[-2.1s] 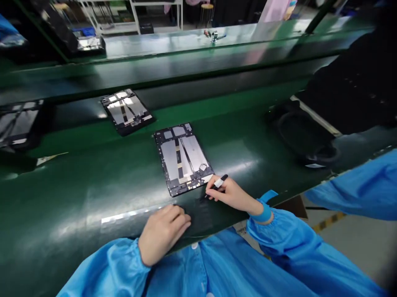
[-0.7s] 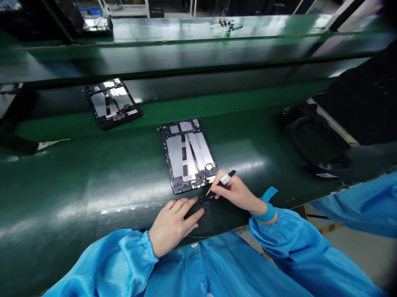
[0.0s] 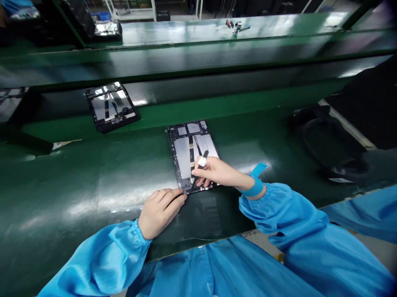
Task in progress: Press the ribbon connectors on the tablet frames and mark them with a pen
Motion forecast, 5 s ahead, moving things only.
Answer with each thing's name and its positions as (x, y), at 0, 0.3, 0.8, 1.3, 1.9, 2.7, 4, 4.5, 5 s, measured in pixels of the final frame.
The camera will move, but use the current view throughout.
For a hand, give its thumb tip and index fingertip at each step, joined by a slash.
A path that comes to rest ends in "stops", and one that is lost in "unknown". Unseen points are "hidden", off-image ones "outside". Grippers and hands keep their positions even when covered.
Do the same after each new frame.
open tablet frame with silver panels: (193, 154) (193, 154) (193, 154) (193, 154) (193, 154) (193, 154) (172, 90) (120, 99) (120, 99)
open tablet frame with silver panels: (111, 106) (111, 106) (111, 106) (111, 106) (111, 106) (111, 106) (111, 106) (72, 105) (39, 104)
black pen-like tool with white label: (202, 163) (200, 164) (199, 165) (199, 165) (214, 168) (214, 168) hidden hidden (224, 156)
left hand: (181, 202)/(186, 197) (181, 202)/(185, 196) (181, 202)/(186, 196) (178, 203)/(189, 194) (178, 201)/(188, 193) (179, 200)/(190, 192) (168, 114)/(166, 107) unknown
right hand: (187, 175)/(195, 176) (188, 176)/(194, 177) (187, 178)/(192, 179) (188, 176)/(193, 178) (201, 176)/(205, 178) (202, 174)/(206, 177) unknown

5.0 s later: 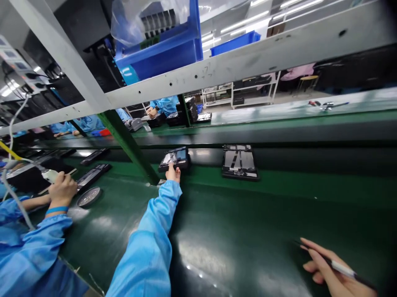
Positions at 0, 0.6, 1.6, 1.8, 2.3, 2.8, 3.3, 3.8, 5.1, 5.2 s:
open tablet frame with silver panels: (174, 159) (277, 251) (282, 245) (281, 236) stops
black pen-like tool with white label: (338, 266) (353, 278) outside outside outside outside (290, 296) (288, 295) outside outside
left hand: (173, 162)/(174, 164) (263, 276)/(266, 289) (271, 295)/(267, 278) (267, 284)/(267, 281) (265, 284)/(265, 272) (264, 284)/(267, 283) (265, 288)/(266, 288) (247, 287)/(265, 284) (249, 289)/(268, 287) (248, 289)/(267, 287)
right hand: (308, 249)/(302, 243) (336, 259)/(318, 240) outside/(281, 278) (277, 288)/(266, 278) (280, 283)/(271, 275) (282, 289)/(269, 271) (282, 293)/(269, 271) (282, 293)/(268, 270) outside outside

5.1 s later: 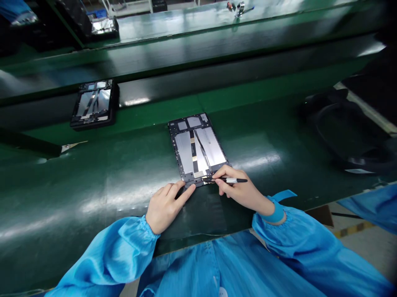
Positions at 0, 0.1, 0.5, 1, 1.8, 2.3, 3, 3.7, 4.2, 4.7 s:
black pen-like tool with white label: (228, 180) (231, 179) (219, 189) (232, 183) (234, 175) (201, 157) (201, 158) (217, 162) stops
left hand: (182, 194)/(193, 186) (182, 195)/(192, 186) (180, 195)/(191, 189) (202, 216)/(213, 210) (204, 215)/(213, 210) (185, 194)/(188, 189) (185, 194)/(188, 189) (181, 194)/(191, 188) (182, 195)/(194, 187) (186, 194)/(198, 184)
right hand: (215, 180)/(214, 182) (217, 179)/(215, 179) (206, 191)/(199, 190) (218, 189)/(218, 190) (217, 184)/(222, 185) (188, 172)/(195, 171) (188, 174)/(195, 173) (203, 171)/(208, 171) stops

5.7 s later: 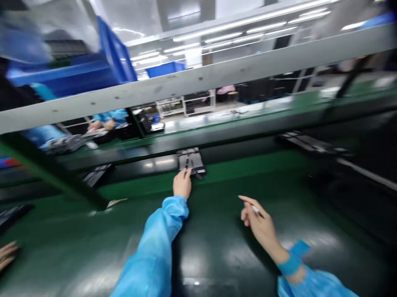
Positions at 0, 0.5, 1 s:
black pen-like tool with white label: (256, 210) (367, 222) (288, 188)
black ring-shaped headset: outside outside (262, 222)
left hand: (188, 179)/(190, 170) (189, 186)/(189, 176) (275, 271)/(250, 216)
right hand: (245, 203)/(239, 198) (354, 211)/(365, 222) (263, 184)/(273, 201)

